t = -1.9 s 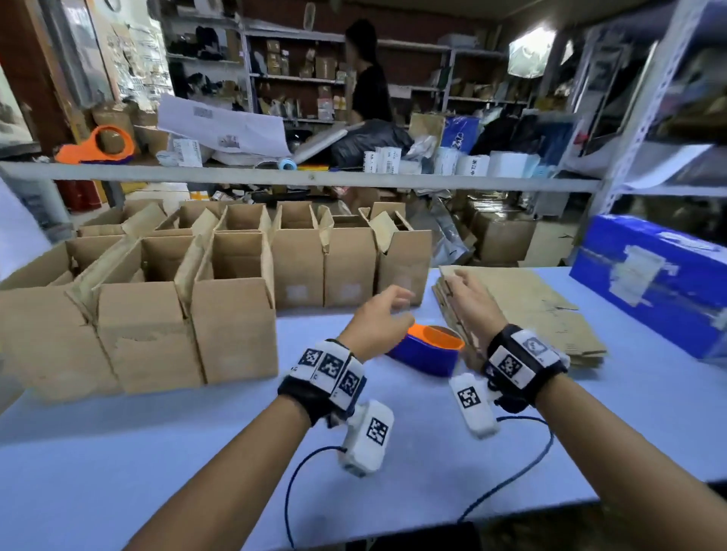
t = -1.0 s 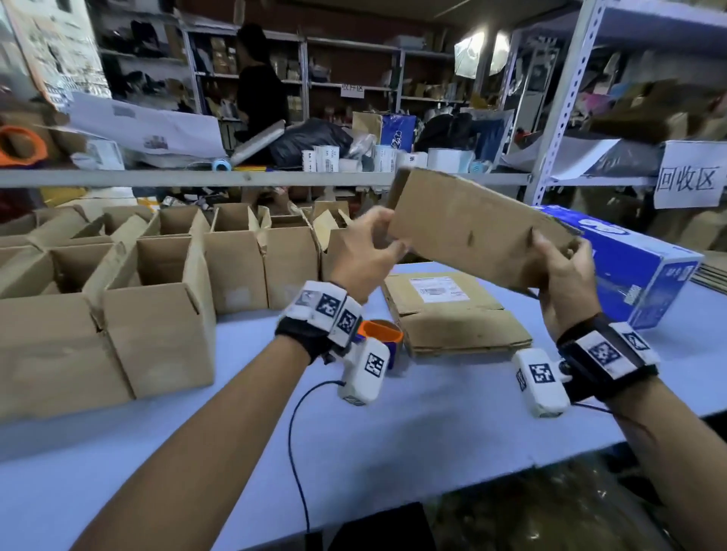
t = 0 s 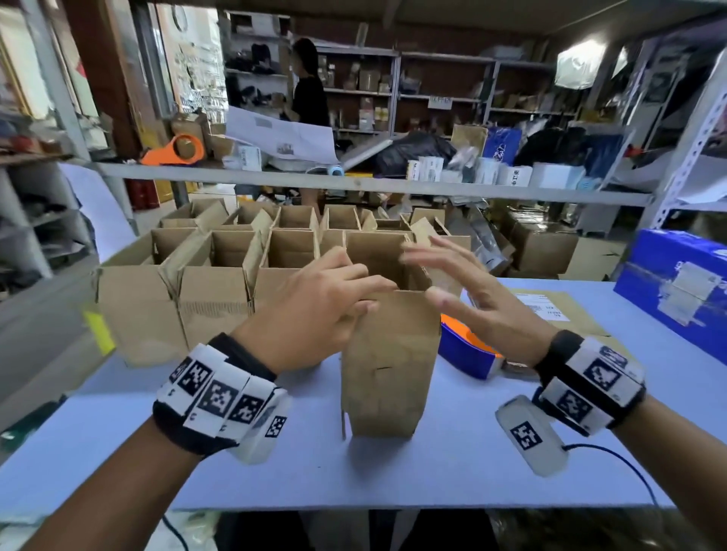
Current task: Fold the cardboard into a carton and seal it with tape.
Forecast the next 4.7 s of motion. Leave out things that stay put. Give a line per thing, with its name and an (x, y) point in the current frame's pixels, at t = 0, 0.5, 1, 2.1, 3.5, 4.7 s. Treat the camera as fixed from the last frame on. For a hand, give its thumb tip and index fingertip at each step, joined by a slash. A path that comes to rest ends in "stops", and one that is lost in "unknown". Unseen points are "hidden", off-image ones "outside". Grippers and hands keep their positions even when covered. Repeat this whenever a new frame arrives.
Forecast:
plain brown cardboard carton: (389, 341) (385, 340) (386, 346) (393, 349) (380, 357) (377, 360)
blue and orange tape dispenser: (468, 347) (468, 347) (468, 347) (468, 347) (436, 241) (374, 261)
left hand: (372, 306)/(391, 288) (390, 334)/(372, 332) (383, 337)/(385, 323) (402, 339)/(382, 308) (335, 310)/(350, 298) (300, 247)/(304, 276)
right hand: (426, 292)/(404, 266) (392, 264)/(385, 241) (392, 253)/(389, 264) (426, 273)/(400, 266) (430, 191)/(417, 220) (349, 211)/(363, 249)

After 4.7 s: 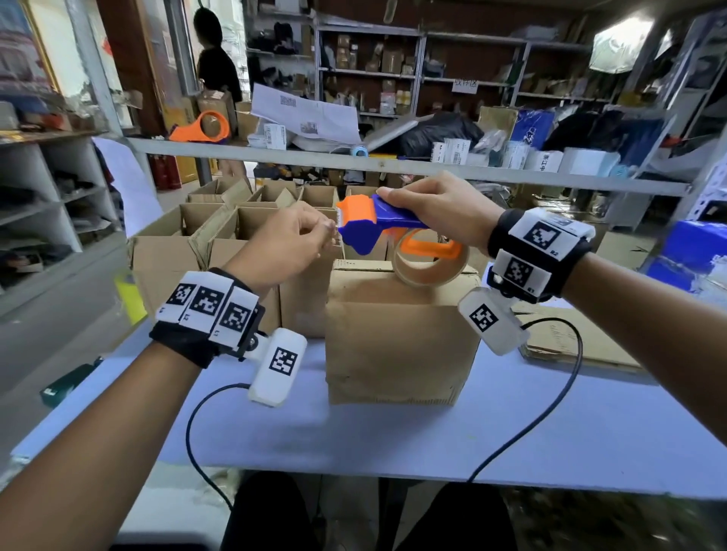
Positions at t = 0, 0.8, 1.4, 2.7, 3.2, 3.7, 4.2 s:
blue and orange tape dispenser: (403, 236) (425, 240) (407, 253) (537, 255) (571, 284) (562, 310) (510, 326)
left hand: (328, 222)/(331, 250) (339, 284)/(301, 272) (311, 292)/(318, 314) (351, 268)/(355, 261) (352, 267)/(357, 260) (357, 269)/(367, 263) (359, 265)/(368, 263)
right hand: (380, 185)/(391, 225) (407, 193)/(408, 227) (381, 209)/(399, 238) (499, 220)/(517, 239) (534, 254)/(541, 267) (518, 281)/(551, 295) (498, 312)/(506, 312)

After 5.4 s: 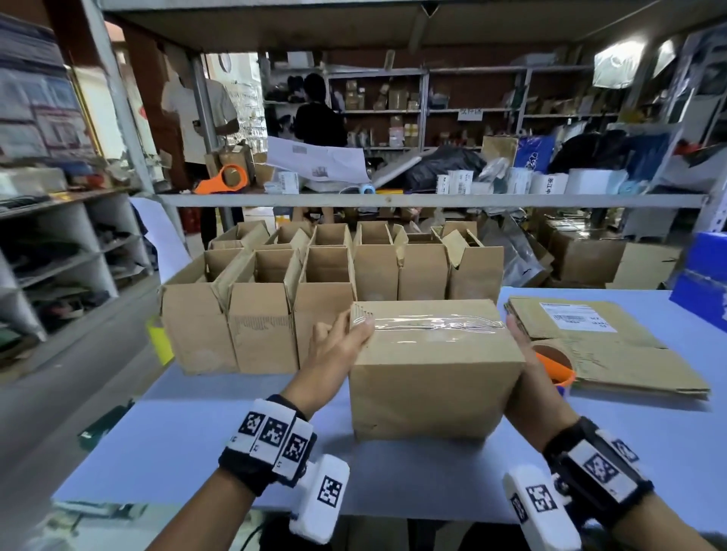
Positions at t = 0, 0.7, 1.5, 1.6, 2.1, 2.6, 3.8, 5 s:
plain brown cardboard carton: (432, 369) (436, 329) (388, 317) (389, 315) (387, 312) (386, 280) stops
blue and orange tape dispenser: (553, 370) (553, 370) (553, 370) (553, 370) (553, 370) (555, 377) (704, 381) (719, 397)
cardboard carton with white shipping label: (602, 343) (602, 343) (602, 343) (602, 343) (602, 343) (602, 343) (587, 336) (598, 229)
left hand: (371, 320)/(383, 325) (394, 345)/(408, 312) (363, 323)/(370, 284) (362, 322)/(369, 286) (423, 307)/(418, 268) (501, 338)/(498, 329) (538, 361)/(526, 363) (489, 242)/(510, 217)
right hand: (500, 322)/(464, 325) (440, 368)/(449, 317) (405, 353)/(408, 302) (404, 349)/(408, 301) (420, 318)/(439, 280) (557, 406)/(550, 369) (685, 394)/(713, 362) (666, 250)/outside

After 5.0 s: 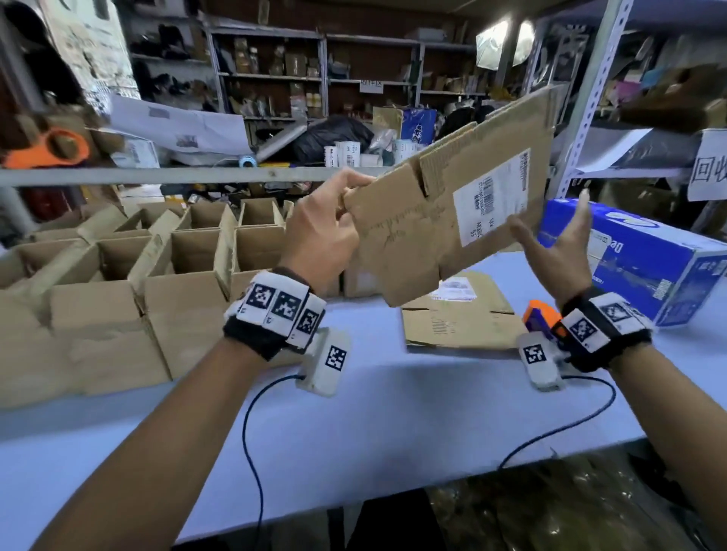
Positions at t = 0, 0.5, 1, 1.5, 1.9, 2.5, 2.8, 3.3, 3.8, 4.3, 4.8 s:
blue and orange tape dispenser: (543, 322) (543, 322) (543, 322) (543, 322) (543, 322) (543, 322) (543, 322) (533, 339) (502, 260) (215, 315) (171, 337)
cardboard carton with white shipping label: (452, 199) (327, 325) (331, 377) (334, 374) (340, 374) (347, 371) (341, 374) (341, 380) (339, 379) (336, 378) (326, 380)
left hand: (354, 217)/(371, 189) (229, 293)/(225, 247) (262, 324)/(273, 316) (298, 335)/(260, 295) (279, 317)/(303, 296) (277, 315)/(304, 299) (276, 315)/(304, 297) (276, 316)/(304, 299) (277, 316)/(305, 300) (280, 316)/(305, 298) (223, 235)/(272, 287)
right hand: (512, 217)/(580, 194) (415, 261)/(419, 251) (400, 289)/(388, 303) (400, 307)/(399, 255) (397, 304)/(385, 290) (415, 296)/(394, 290) (494, 295)/(508, 286) (543, 320)/(550, 313) (535, 222)/(521, 216) (314, 197)/(310, 229) (298, 216)/(290, 240)

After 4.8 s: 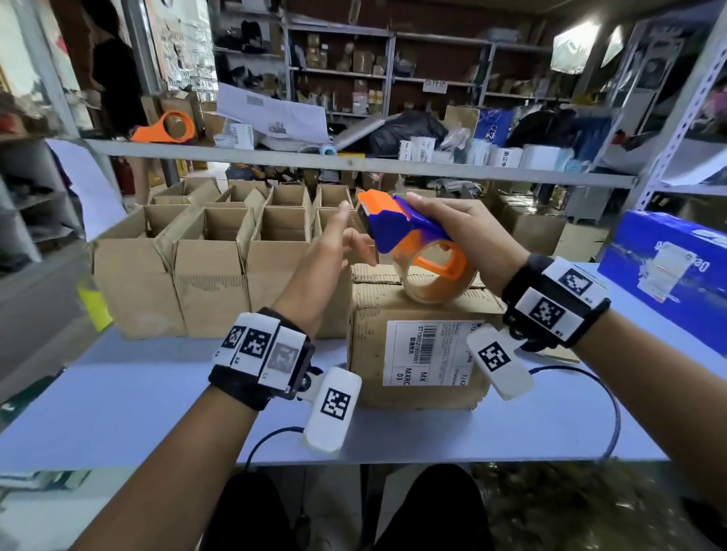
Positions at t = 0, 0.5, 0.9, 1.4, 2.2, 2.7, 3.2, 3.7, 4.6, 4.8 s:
blue and orange tape dispenser: (416, 244) (420, 233) (421, 231) (515, 234) hidden (572, 243) (432, 234) (425, 236) (423, 230) (426, 231)
cardboard carton with white shipping label: (420, 339) (420, 339) (420, 339) (437, 337) (423, 335) (428, 336) (421, 337) stops
left hand: (344, 205)/(378, 255) (351, 215)/(371, 247) (356, 214)/(368, 238) (414, 254)/(422, 219) (381, 284)/(387, 264) (387, 284)/(393, 270) (388, 261)/(389, 269) (348, 209)/(380, 258) (358, 219)/(368, 234) (361, 218)/(369, 238)
right hand: (408, 195)/(397, 215) (408, 183)/(421, 222) (406, 185)/(419, 221) (497, 181)/(481, 203) (540, 223)/(523, 233) (545, 196)/(524, 211) (408, 188)/(433, 226) (404, 190)/(423, 223) (406, 191)/(418, 223) (409, 191)/(415, 221)

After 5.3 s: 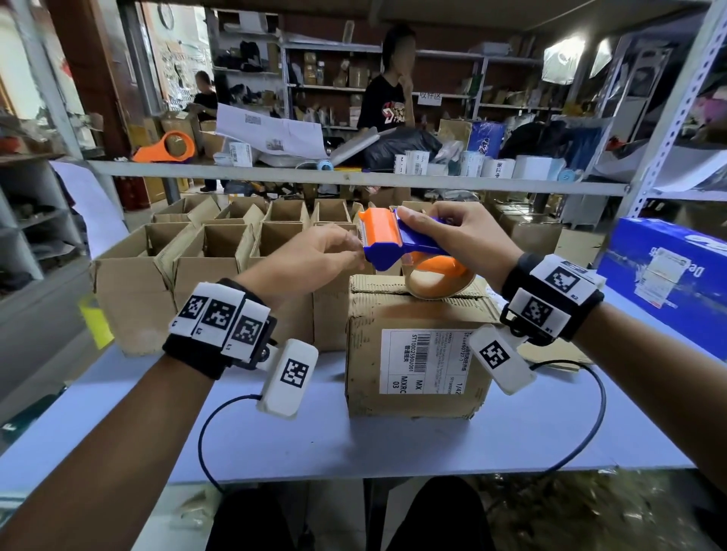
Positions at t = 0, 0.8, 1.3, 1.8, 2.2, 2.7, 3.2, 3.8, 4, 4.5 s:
blue and orange tape dispenser: (416, 250) (440, 248) (446, 256) (434, 263) (426, 268) (427, 268) (425, 266) (428, 270) (435, 269) (439, 273)
left hand: (365, 257)/(371, 263) (327, 230)/(330, 265) (368, 296)/(336, 284) (326, 272)/(329, 304) (333, 292)/(334, 320) (344, 306)/(339, 339) (365, 274)/(360, 265) (363, 281)/(364, 273) (360, 282)/(362, 271) (357, 283)/(377, 269)
right hand: (405, 212)/(415, 237) (415, 208)/(433, 237) (431, 210)/(436, 241) (409, 223)/(428, 250) (397, 232)/(427, 257) (395, 233)/(426, 257) (394, 233)/(421, 253) (392, 240)/(427, 255) (399, 242)/(431, 254) (403, 242)/(431, 255)

